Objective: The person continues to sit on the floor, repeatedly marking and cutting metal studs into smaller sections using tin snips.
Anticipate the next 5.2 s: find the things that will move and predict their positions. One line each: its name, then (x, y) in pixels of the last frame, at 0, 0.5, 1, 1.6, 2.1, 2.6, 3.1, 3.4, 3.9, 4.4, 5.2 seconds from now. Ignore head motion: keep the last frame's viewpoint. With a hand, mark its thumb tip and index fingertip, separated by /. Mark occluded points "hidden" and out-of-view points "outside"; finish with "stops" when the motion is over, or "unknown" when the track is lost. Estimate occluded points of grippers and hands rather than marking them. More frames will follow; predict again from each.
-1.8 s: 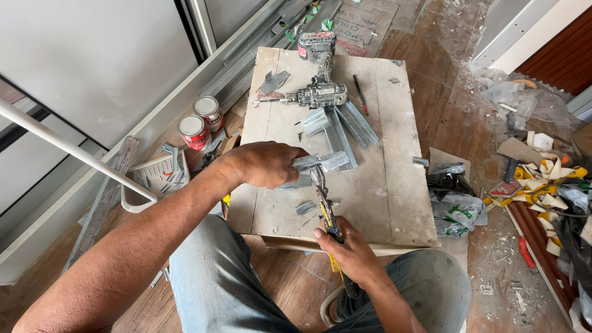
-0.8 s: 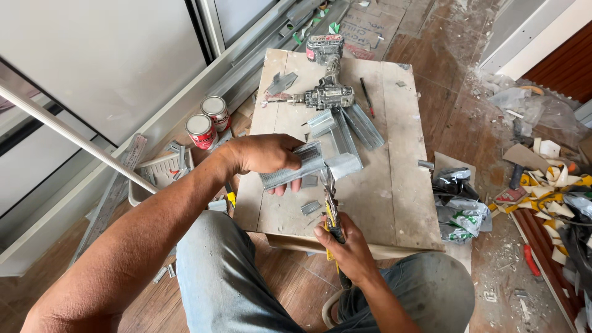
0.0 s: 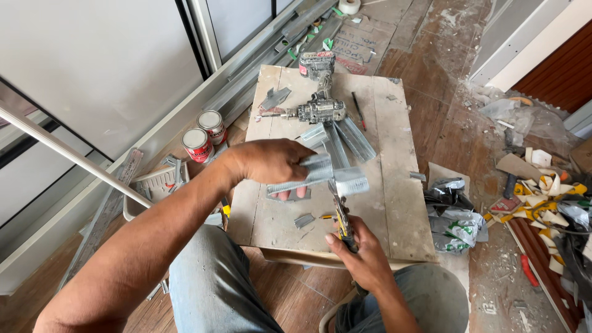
yellow and black tin snips: (343, 220) (352, 222) (352, 224) (350, 220) (339, 205) (335, 200) (361, 182) (331, 166) (305, 118) (361, 114) (386, 143)
short metal stud section: (305, 173) (314, 180) (315, 180) (319, 179) (308, 159) (298, 160) (271, 128) (237, 126) (206, 120) (217, 123) (243, 128)
small metal stud offcut: (351, 181) (374, 187) (381, 188) (378, 180) (367, 167) (358, 157) (351, 149) (319, 132) (300, 92) (359, 97) (383, 113)
left hand: (303, 175)/(311, 186) (315, 179)/(316, 190) (321, 186)/(319, 196) (326, 181)/(320, 189) (296, 150)/(313, 154) (292, 162)/(303, 151) (281, 131)/(283, 129) (243, 118)/(246, 114) (208, 111)/(214, 103) (221, 112)/(228, 107) (251, 122)/(258, 117)
right hand: (330, 237)/(334, 228) (337, 238)/(341, 220) (332, 236)/(342, 219) (334, 235)/(336, 220) (326, 214)/(334, 214) (326, 221)/(336, 217) (349, 188)/(353, 189) (316, 170)/(322, 177) (293, 123)/(294, 132) (349, 121)/(345, 125) (379, 172)/(377, 150)

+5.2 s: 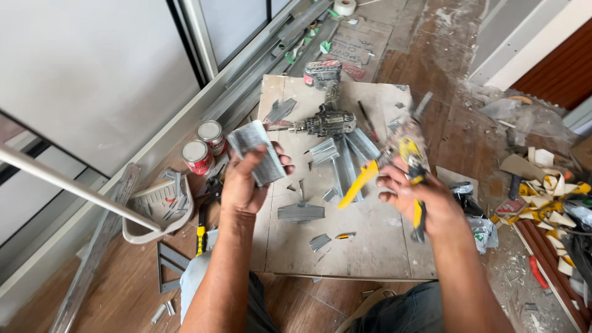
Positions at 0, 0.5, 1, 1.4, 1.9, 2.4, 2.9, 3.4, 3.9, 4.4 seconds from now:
yellow and black tin snips: (407, 162) (357, 204) (351, 208) (365, 212) (363, 213) (365, 213) (366, 212) (365, 213) (360, 217) (360, 214)
short metal stud section: (256, 153) (299, 161) (302, 154) (314, 159) (312, 167) (323, 183) (310, 180) (308, 176) (299, 177) (298, 170)
left hand: (265, 146)/(272, 139) (319, 173)/(302, 147) (320, 171)/(291, 136) (331, 177)/(300, 141) (293, 159)/(330, 166) (308, 172)/(348, 180) (317, 170)/(329, 172) (321, 165)/(325, 169) (272, 151)/(308, 158) (258, 154)/(283, 140)
right hand: (401, 192)/(396, 168) (374, 226)/(342, 215) (370, 234)/(338, 221) (352, 238)/(352, 197) (349, 237)/(350, 198) (351, 237)/(351, 200) (353, 237)/(352, 198) (353, 236)/(352, 198) (347, 239)/(347, 201) (360, 243)/(340, 204)

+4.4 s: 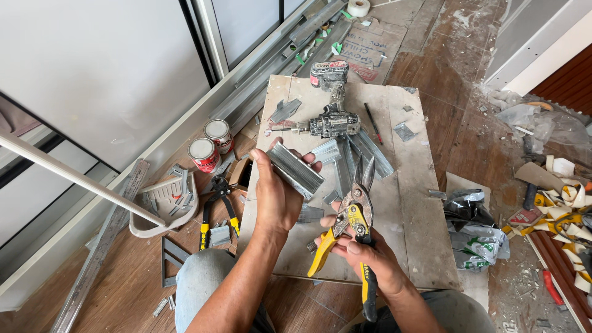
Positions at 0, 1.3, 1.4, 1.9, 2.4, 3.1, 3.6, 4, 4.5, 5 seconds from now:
yellow and black tin snips: (355, 217) (409, 207) (408, 207) (386, 211) (411, 204) (349, 227) (325, 238) (320, 225) (339, 228) (337, 227)
short metal stud section: (295, 170) (344, 175) (343, 175) (340, 186) (352, 192) (324, 159) (322, 162) (298, 151) (301, 152) (303, 152)
left hand: (254, 153)/(281, 140) (311, 166)/(320, 160) (309, 164)/(319, 158) (315, 165)/(327, 173) (349, 206)/(342, 198) (310, 165)/(316, 165) (311, 166)/(310, 168) (282, 154)/(286, 156) (281, 155)/(284, 157) (297, 162)/(288, 156)
right hand: (352, 246)/(336, 206) (404, 236)/(388, 186) (403, 235)/(386, 188) (383, 238)/(379, 235) (411, 228)/(402, 219) (349, 253)/(336, 216) (344, 243)/(308, 238) (330, 270)/(305, 254) (334, 268)/(335, 215) (333, 270)/(324, 238)

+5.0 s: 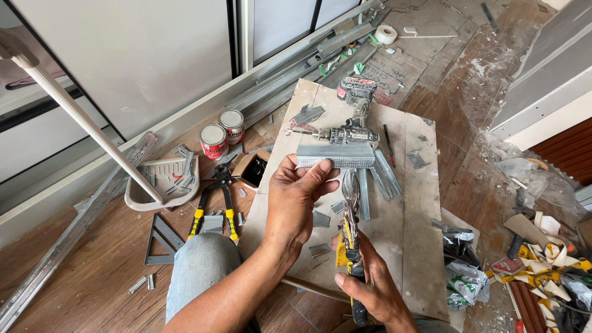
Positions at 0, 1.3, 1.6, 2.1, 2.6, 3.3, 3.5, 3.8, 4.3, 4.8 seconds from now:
yellow and black tin snips: (350, 236) (345, 237) (345, 237) (348, 237) (353, 238) (349, 236) (349, 235) (348, 237) (361, 236) (318, 255)
short metal stud section: (335, 156) (338, 163) (338, 163) (343, 166) (350, 169) (348, 169) (347, 168) (352, 172) (340, 161) (304, 155)
left hand: (327, 165)/(318, 158) (329, 172)/(304, 173) (331, 173)/(306, 174) (338, 177)/(311, 180) (344, 183)/(317, 184) (343, 184)/(316, 184) (343, 183)/(314, 184) (347, 184)/(324, 186) (325, 171)/(314, 153) (288, 145)/(288, 116)
right hand: (340, 277)/(334, 244) (333, 268)/(332, 250) (333, 267)/(332, 251) (338, 263)/(335, 236) (337, 260)/(342, 227) (335, 255)/(336, 236) (334, 257)/(335, 238) (328, 256)/(332, 240) (340, 263)/(347, 226) (308, 288)/(304, 249)

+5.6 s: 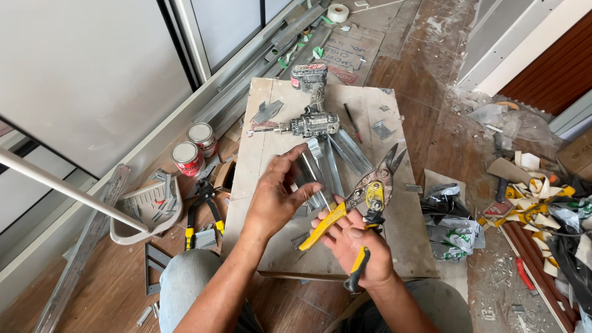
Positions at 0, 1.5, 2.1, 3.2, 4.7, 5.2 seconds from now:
yellow and black tin snips: (370, 197) (295, 243) (294, 241) (295, 241) stops
short metal stud section: (312, 179) (238, 161) (240, 164) (244, 170) (249, 169) (255, 173)
left hand: (320, 188)/(304, 146) (193, 152)/(232, 117) (195, 159)/(232, 120) (200, 159)/(237, 126) (211, 163)/(240, 131) (221, 165)/(249, 134)
right hand: (354, 231)/(333, 202) (290, 274)/(290, 262) (289, 271)/(290, 266) (287, 270)/(293, 269) (288, 267)/(290, 266) (291, 265)/(293, 261)

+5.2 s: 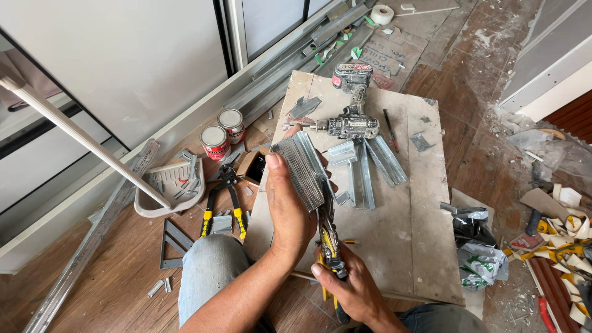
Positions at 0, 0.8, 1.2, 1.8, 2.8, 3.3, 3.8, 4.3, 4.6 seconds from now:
yellow and black tin snips: (327, 242) (331, 243) (331, 242) (332, 236) (340, 229) (337, 235) (349, 226) (374, 210) (382, 215)
short metal stud section: (302, 170) (301, 173) (298, 173) (303, 167) (313, 168) (316, 171) (309, 166) (302, 163) (319, 170)
left hand: (271, 157)/(299, 129) (265, 164)/(291, 134) (264, 166)/(289, 137) (309, 157)/(302, 144) (319, 157)/(316, 153) (324, 161)/(320, 156) (319, 159)/(314, 148) (314, 153)/(311, 148) (329, 162)/(329, 154)
right hand: (317, 268)/(318, 264) (318, 265)/(315, 255) (318, 264)/(318, 257) (322, 259)/(320, 255) (329, 250)/(326, 238) (324, 255)/(322, 241) (336, 247)/(324, 229) (367, 231)/(347, 213) (362, 242)/(357, 208)

